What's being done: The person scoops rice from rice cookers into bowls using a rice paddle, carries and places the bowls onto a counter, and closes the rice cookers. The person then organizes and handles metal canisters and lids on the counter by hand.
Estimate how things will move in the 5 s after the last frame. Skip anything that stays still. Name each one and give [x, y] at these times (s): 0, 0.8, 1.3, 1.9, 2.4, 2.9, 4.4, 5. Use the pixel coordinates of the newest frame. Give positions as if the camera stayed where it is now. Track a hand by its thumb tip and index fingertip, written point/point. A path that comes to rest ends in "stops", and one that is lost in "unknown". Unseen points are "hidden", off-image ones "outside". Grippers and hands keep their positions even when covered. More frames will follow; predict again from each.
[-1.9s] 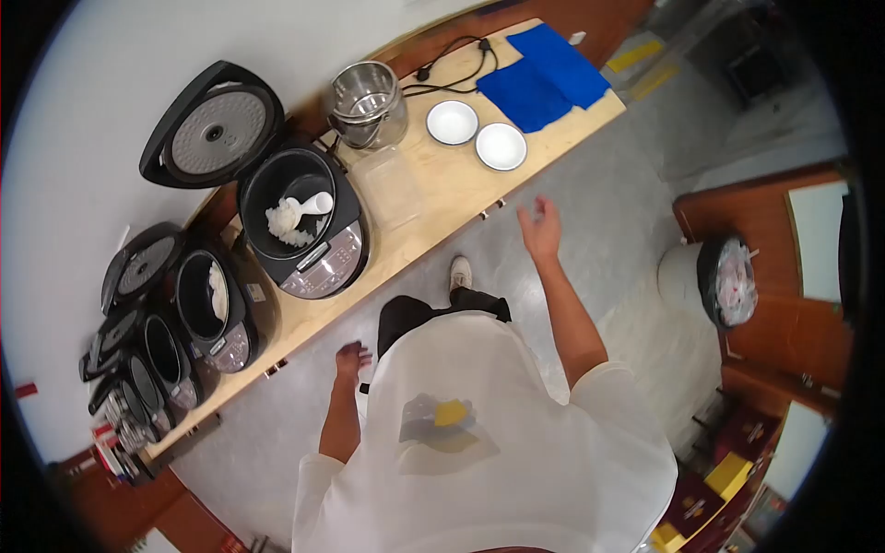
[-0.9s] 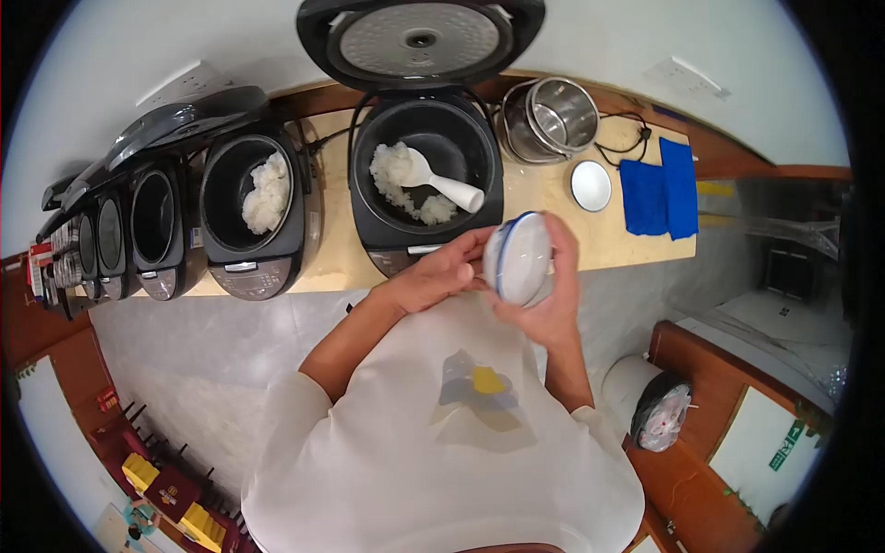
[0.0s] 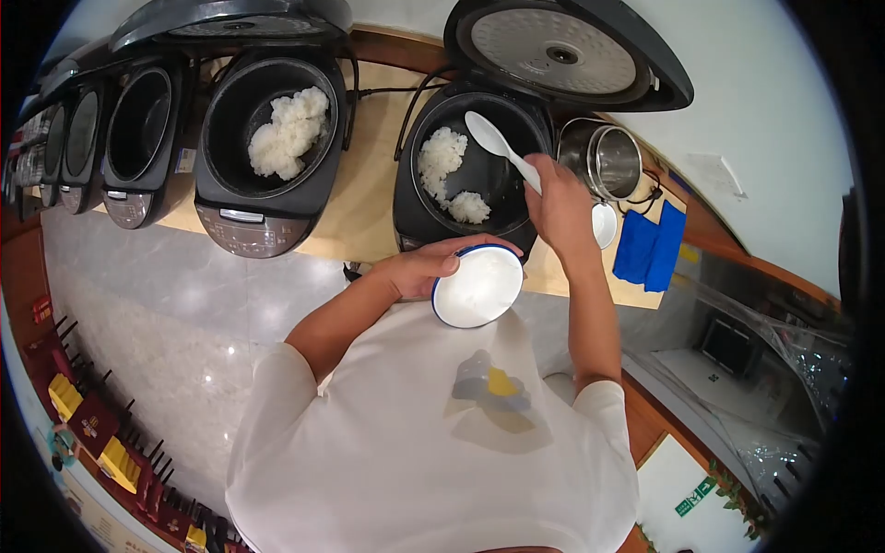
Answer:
white bowl with blue rim: [477, 286] [481, 287] [480, 280] [476, 244] stops
white plastic rice paddle: [505, 149] [477, 193] [584, 209] [564, 255] [518, 260] [524, 249] [558, 257] [540, 253]
left hand: [456, 261]/[516, 256] [464, 268]/[518, 254] [447, 233]/[514, 249] [426, 200]/[489, 209] [438, 194]/[487, 205] [432, 193]/[485, 200] stops
right hand: [533, 184]/[532, 159] [499, 212]/[493, 191] [599, 251]/[601, 219] [586, 300]/[604, 273] [549, 300]/[550, 269] [552, 294]/[556, 263] [580, 303]/[593, 276] [572, 296]/[583, 269]

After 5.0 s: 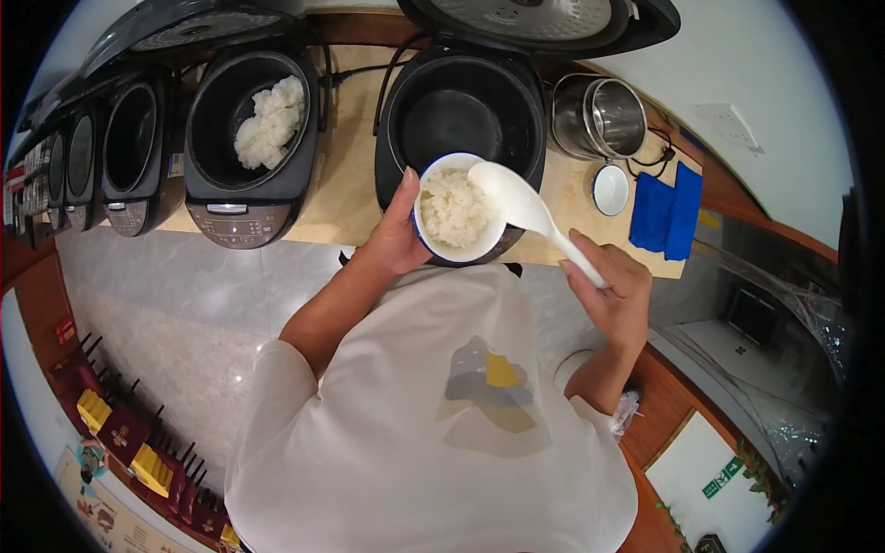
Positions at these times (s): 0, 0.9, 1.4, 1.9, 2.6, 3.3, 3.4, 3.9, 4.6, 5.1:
white bowl with blue rim: [460, 207] [463, 239] [455, 252] [457, 246] [460, 254] [604, 250] [600, 250] [596, 240] [598, 242] [607, 245]
white plastic rice paddle: [536, 218] [503, 172] [490, 153] stops
left hand: [398, 163]/[468, 169] [421, 208]/[493, 190] [417, 215]/[496, 209] [409, 182]/[505, 220] [414, 188]/[478, 216] [438, 200]/[517, 209] [436, 204]/[516, 205] [415, 214]/[489, 185] [426, 223]/[491, 185] [422, 225]/[484, 185]
right hand: [575, 263]/[584, 231] [526, 195]/[534, 175] [514, 198]/[529, 174] [532, 209]/[559, 188] [426, 297]/[506, 220] [569, 257]/[625, 235] [570, 256]/[619, 235] [571, 246]/[614, 223] [606, 219]/[643, 213] [573, 241]/[621, 225]

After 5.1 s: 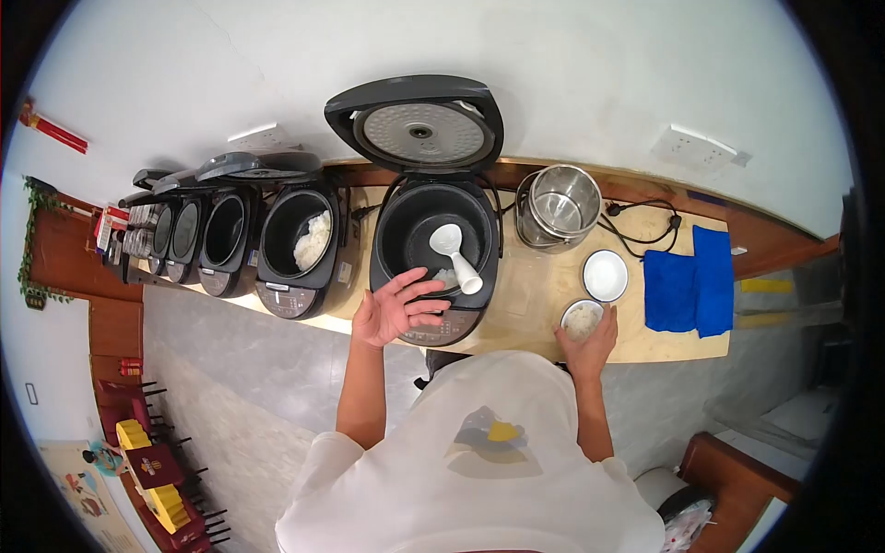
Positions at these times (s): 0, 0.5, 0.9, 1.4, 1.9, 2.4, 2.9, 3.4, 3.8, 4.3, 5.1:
white bowl with blue rim: [604, 275] [604, 275] [604, 275] [604, 275] [601, 265] [596, 280] [421, 324] [432, 345] [436, 346] stops
white plastic rice paddle: [455, 257] [455, 257] [455, 257] [455, 257] [455, 257] [455, 257] [455, 257] [449, 242] [469, 256] [447, 271] [432, 262]
right hand: [561, 329]/[609, 303] [559, 333]/[604, 308] [559, 334]/[603, 308] [581, 288]/[629, 275] [581, 275]/[626, 251] [562, 301]/[621, 251] [422, 346]/[418, 278] [464, 265]/[465, 251] [487, 250]/[480, 247] [466, 269]/[462, 258] [444, 263]/[449, 251]

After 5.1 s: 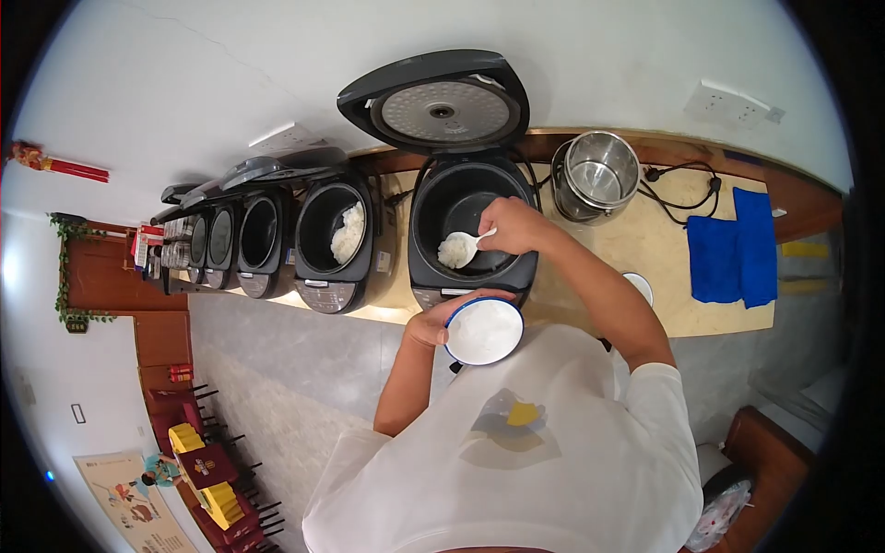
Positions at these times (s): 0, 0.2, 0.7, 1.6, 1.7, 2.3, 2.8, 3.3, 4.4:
white bowl with blue rim: [484, 330] [483, 331] [469, 315] [463, 312] [461, 311] [462, 310] [464, 311] stops
white plastic rice paddle: [470, 245] [472, 243] [491, 217] [500, 276] [500, 281] [603, 186] stops
left hand: [443, 339]/[508, 295] [442, 340]/[507, 294] [412, 304]/[494, 280] [397, 293]/[462, 267] [397, 295]/[476, 271] [400, 295]/[490, 274] stops
right hand: [482, 245]/[486, 232] [486, 242]/[492, 236] [521, 235]/[521, 216] [538, 298]/[535, 274] [539, 297]/[536, 273] [623, 220]/[624, 204] [607, 220]/[616, 197] [619, 231]/[625, 215] [617, 308]/[667, 290]

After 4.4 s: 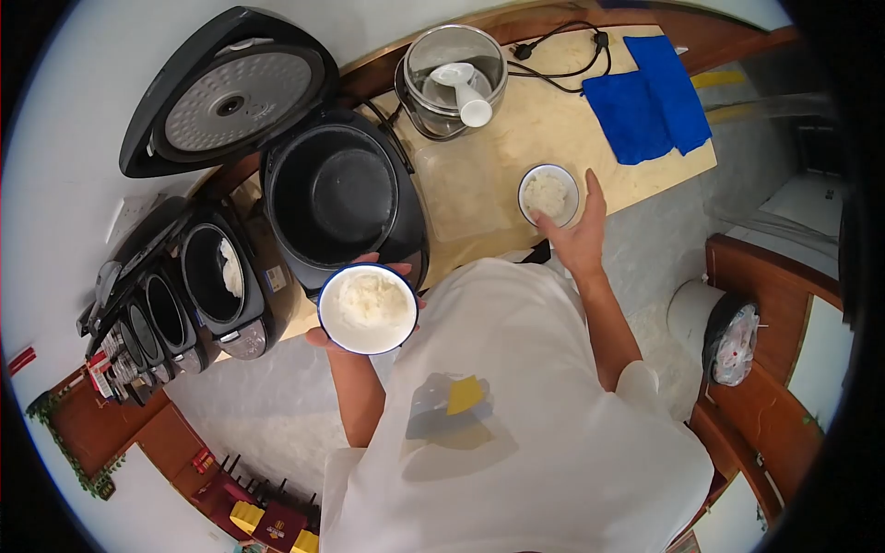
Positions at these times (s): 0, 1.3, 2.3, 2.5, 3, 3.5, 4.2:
white plastic rice paddle: [462, 90] [462, 90] [462, 90] [462, 90] [470, 86] [483, 207] [418, 306]
left hand: [293, 337]/[376, 252] [299, 343]/[377, 253] [299, 341]/[378, 253] [301, 341]/[376, 250] [302, 344]/[381, 252] [307, 339]/[380, 248] [319, 340]/[382, 249]
right hand: [538, 213]/[590, 172] [512, 203]/[554, 155] [511, 153]/[558, 113] [475, 138]/[530, 83] [463, 99]/[491, 74] [565, 175]/[567, 169] [451, 311]/[451, 301]

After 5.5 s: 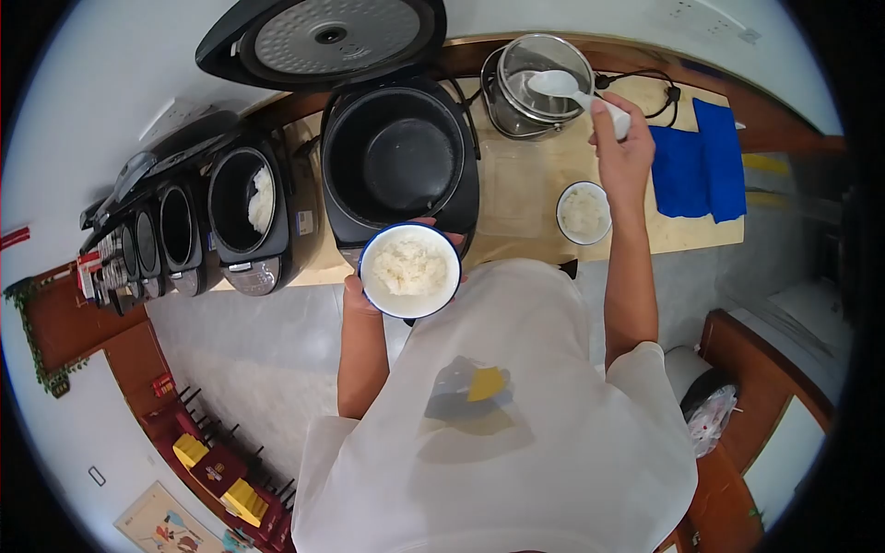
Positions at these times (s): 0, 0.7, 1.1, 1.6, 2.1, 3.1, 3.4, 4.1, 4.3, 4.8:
white bowl with blue rim: [585, 213] [585, 213] [585, 213] [575, 209] [530, 226] [478, 241] [477, 256] [251, 424] [252, 444] [225, 432]
white bowl with blue rim: [409, 271] [413, 270] [415, 270] [403, 270] [405, 268] [422, 259] [409, 265] [293, 412] [300, 441] [269, 438]
white plastic rice paddle: [579, 98] [559, 96] [559, 96] [559, 96] [559, 96] [559, 96] [559, 96] hidden hidden hidden
left hand: [333, 281]/[433, 217] [333, 276]/[435, 218] [336, 278]/[435, 217] [328, 275]/[430, 214] [329, 280]/[426, 215] [356, 266]/[414, 227] [355, 267]/[411, 229] [282, 426]/[288, 400] [295, 455]/[293, 432] [269, 452]/[266, 434]
right hand: [594, 101]/[601, 98] [611, 161]/[638, 148] [567, 246]/[613, 196] [560, 232]/[595, 179] [522, 260]/[551, 179] [483, 276]/[496, 188] [489, 279]/[494, 194] [285, 416]/[232, 392] [280, 435]/[236, 421] [244, 427]/[216, 416]

